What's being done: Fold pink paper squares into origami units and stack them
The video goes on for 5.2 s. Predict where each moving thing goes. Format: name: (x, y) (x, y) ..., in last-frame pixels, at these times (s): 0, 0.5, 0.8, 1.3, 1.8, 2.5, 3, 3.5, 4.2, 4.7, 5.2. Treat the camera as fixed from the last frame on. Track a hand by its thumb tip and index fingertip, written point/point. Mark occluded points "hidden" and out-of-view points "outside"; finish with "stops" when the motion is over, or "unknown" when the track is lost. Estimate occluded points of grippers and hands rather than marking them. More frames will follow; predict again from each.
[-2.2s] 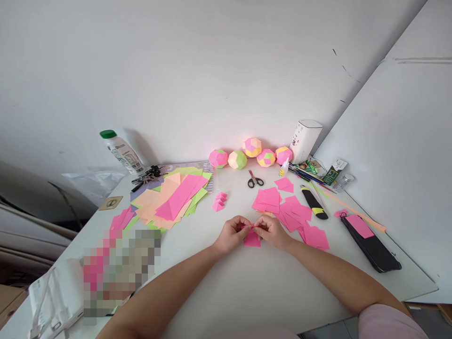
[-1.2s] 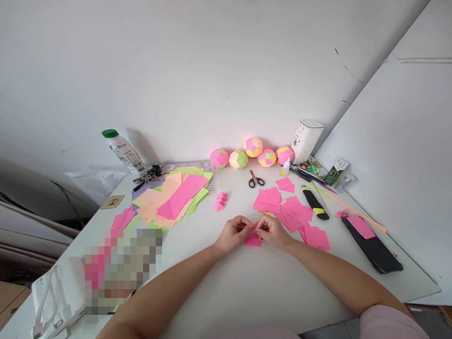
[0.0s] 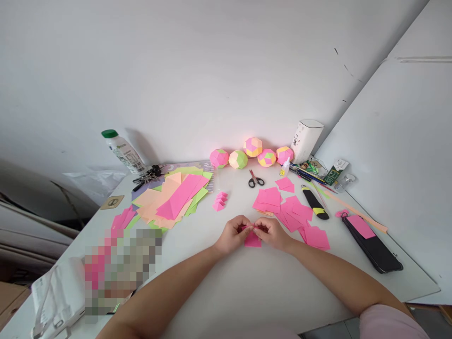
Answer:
folded pink origami unit: (252, 227) (255, 225) (256, 219) (252, 222) (250, 221) (251, 220) (251, 220) (251, 222) (251, 229) stops
left hand: (253, 226)/(250, 230) (253, 225)/(243, 230) (251, 222)/(244, 230) (249, 219)/(247, 226) (248, 218)/(245, 226) (248, 219)/(244, 226) (250, 221)/(247, 228) (251, 221)/(251, 227) (251, 221)/(250, 228) stops
right hand: (253, 229)/(257, 234) (254, 228)/(260, 231) (260, 223)/(265, 224) (256, 230)/(257, 230) (254, 230)/(255, 225) (257, 226)/(255, 224) (258, 227)/(255, 227) (256, 228)/(253, 226) (259, 232)/(252, 231) (256, 235)/(247, 235) (258, 231)/(249, 234)

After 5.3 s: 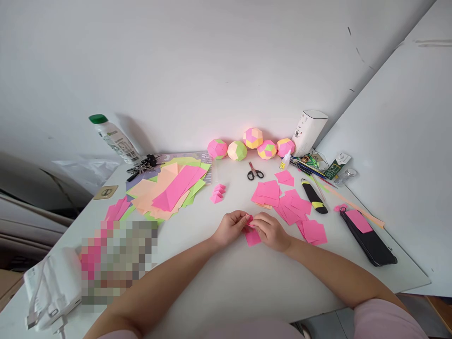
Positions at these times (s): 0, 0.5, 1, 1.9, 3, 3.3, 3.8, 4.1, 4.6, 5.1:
flat pink paper square: (253, 237) (253, 237) (253, 237) (244, 246) stops
left hand: (251, 216)/(251, 221) (250, 218)/(258, 217) (252, 221)/(256, 220) (253, 222)/(250, 226) (250, 215)/(242, 224) (249, 215)/(243, 225) (247, 213)/(251, 219) (249, 214)/(254, 217) (250, 217)/(254, 210) (250, 218)/(256, 211)
right hand: (256, 224)/(249, 227) (254, 218)/(255, 223) (254, 218)/(256, 221) (255, 217)/(255, 222) (253, 219)/(258, 224) (255, 216)/(259, 216) (254, 218)/(257, 219) (252, 223)/(251, 225) stops

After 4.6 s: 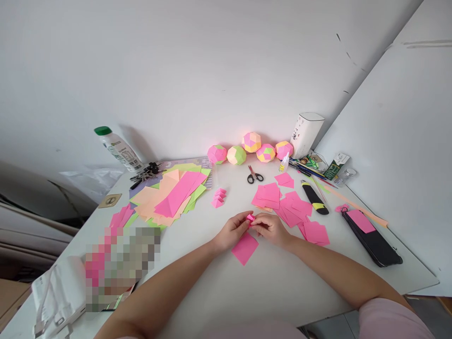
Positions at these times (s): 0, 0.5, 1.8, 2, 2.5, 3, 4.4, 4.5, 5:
left hand: (251, 220)/(254, 213) (251, 221)/(256, 214) (253, 228)/(257, 216) (249, 229)/(254, 216) (252, 221)/(250, 226) (249, 217)/(250, 221) (253, 224)/(255, 215) (253, 224)/(255, 214) (254, 230)/(258, 218)
right hand: (253, 226)/(251, 227) (254, 224)/(251, 226) (258, 229)/(259, 230) (257, 224)/(258, 222) (255, 221)/(256, 225) (255, 231)/(253, 227) (253, 224)/(259, 222) (253, 224)/(257, 221) (258, 230)/(261, 232)

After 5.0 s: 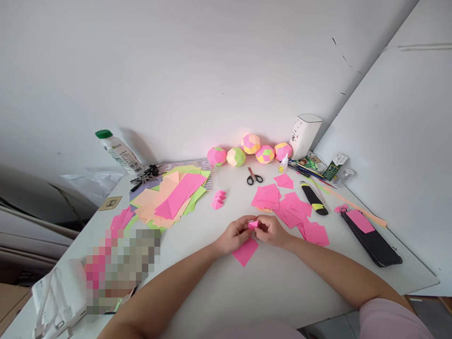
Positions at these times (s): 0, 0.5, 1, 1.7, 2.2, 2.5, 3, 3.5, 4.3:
left hand: (254, 231)/(258, 219) (255, 231)/(258, 221) (249, 228)/(255, 219) (252, 227)/(257, 221) (248, 226)/(254, 222) (249, 226)/(249, 232) (252, 226)/(247, 235) (252, 223)/(247, 237) (248, 219)/(251, 229)
right hand: (258, 231)/(261, 233) (256, 232)/(260, 234) (258, 230)/(262, 232) (259, 231)/(261, 232) (257, 227)/(252, 220) (255, 227)/(250, 219) (256, 228)/(249, 215) (253, 228)/(250, 224) (254, 227)/(257, 230)

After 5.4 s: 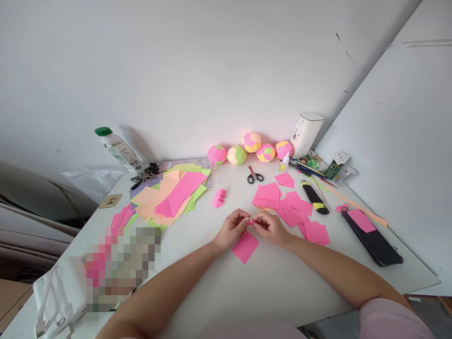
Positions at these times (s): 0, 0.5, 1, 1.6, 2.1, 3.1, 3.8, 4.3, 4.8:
folded pink origami unit: (250, 222) (252, 222) (252, 222) (249, 221) (250, 217) (217, 204) stops
left hand: (249, 218)/(249, 220) (250, 219)/(253, 223) (250, 220)/(254, 220) (253, 222)/(251, 214) (250, 216)/(243, 212) (260, 244)/(258, 245) (259, 244)/(258, 246) (259, 243)/(258, 246) (258, 240)/(256, 244)
right hand: (254, 225)/(254, 225) (254, 224)/(253, 227) (255, 223)/(250, 227) (256, 223)/(251, 225) (257, 217)/(257, 220) (220, 204)/(220, 208) (225, 205)/(224, 202) (223, 206)/(223, 209) (230, 205)/(229, 208)

